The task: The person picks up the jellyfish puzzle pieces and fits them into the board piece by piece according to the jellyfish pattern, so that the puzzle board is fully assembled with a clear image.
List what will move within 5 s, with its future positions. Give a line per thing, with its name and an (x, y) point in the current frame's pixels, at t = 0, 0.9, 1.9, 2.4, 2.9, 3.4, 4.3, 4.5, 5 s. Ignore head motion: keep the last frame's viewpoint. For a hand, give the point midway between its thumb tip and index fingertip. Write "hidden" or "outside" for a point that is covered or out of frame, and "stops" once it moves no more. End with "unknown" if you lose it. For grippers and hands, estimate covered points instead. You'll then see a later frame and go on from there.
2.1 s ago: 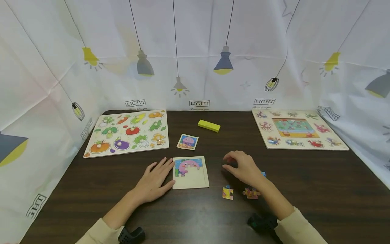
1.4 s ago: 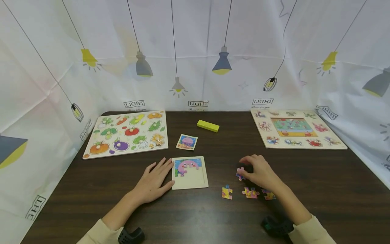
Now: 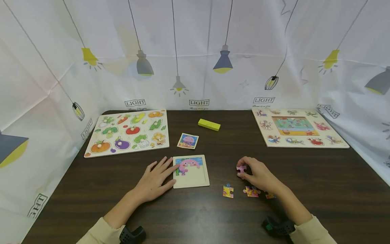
pink and purple jellyfish puzzle piece: (242, 170) (229, 162) (197, 170) (190, 171) stops
right hand: (243, 169) (232, 159) (201, 163) (194, 163) (193, 164) (195, 164) (195, 165) (195, 166) (194, 169)

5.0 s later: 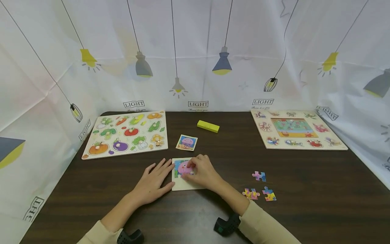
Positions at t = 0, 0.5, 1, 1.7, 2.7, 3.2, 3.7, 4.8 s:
pink and blue puzzle piece: (259, 176) (259, 176) (259, 176) (259, 176) (258, 173) (250, 168) (240, 165) (207, 169)
right hand: (193, 171) (206, 168) (234, 167) (260, 174) (261, 170) (256, 164) (245, 161) (213, 164)

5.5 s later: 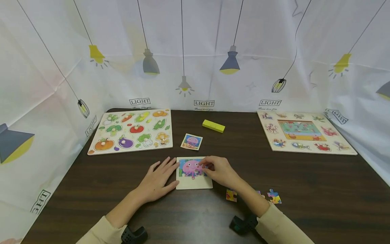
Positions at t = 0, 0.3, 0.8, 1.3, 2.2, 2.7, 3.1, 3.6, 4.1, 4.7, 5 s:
yellow corner puzzle piece with blue tab: (232, 195) (232, 195) (232, 195) (232, 195) (232, 195) (232, 195) (232, 195) (231, 194) (231, 195) (232, 191) (232, 186)
right hand: (207, 167) (207, 168) (207, 170) (208, 170) (212, 171) (222, 176) (231, 182) (236, 191) (237, 193) (237, 186) (238, 181)

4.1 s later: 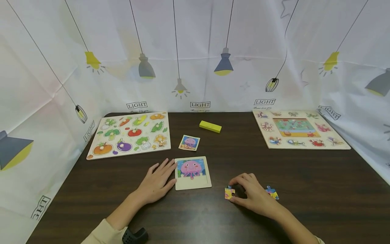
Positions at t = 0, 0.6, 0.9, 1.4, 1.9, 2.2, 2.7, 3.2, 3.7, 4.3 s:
yellow corner puzzle piece with blue tab: (230, 193) (230, 189) (230, 184) (222, 178) (212, 174) (206, 174) (193, 174) (186, 178) (183, 180) (183, 181)
right hand: (235, 190) (235, 184) (236, 179) (228, 172) (217, 169) (211, 169) (199, 169) (192, 172) (189, 174) (188, 176)

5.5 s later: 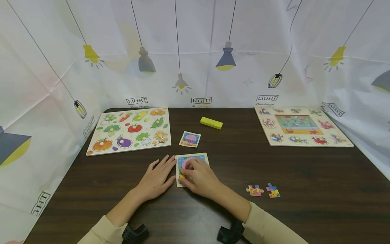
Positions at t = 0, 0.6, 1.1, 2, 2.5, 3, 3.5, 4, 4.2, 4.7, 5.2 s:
right hand: (187, 175) (188, 174) (189, 176) (191, 176) (195, 176) (215, 177) (243, 181) (255, 186) stops

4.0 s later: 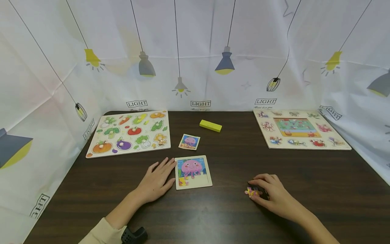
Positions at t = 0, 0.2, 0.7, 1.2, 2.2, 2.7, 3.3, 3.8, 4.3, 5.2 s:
orange, yellow and pink puzzle piece: (254, 192) (254, 191) (254, 190) (253, 190) (244, 179) (229, 174) (208, 174) (198, 178) (193, 179) (193, 180)
right hand: (254, 188) (254, 188) (254, 188) (254, 188) (245, 174) (231, 168) (211, 169) (201, 173) (196, 175) (196, 178)

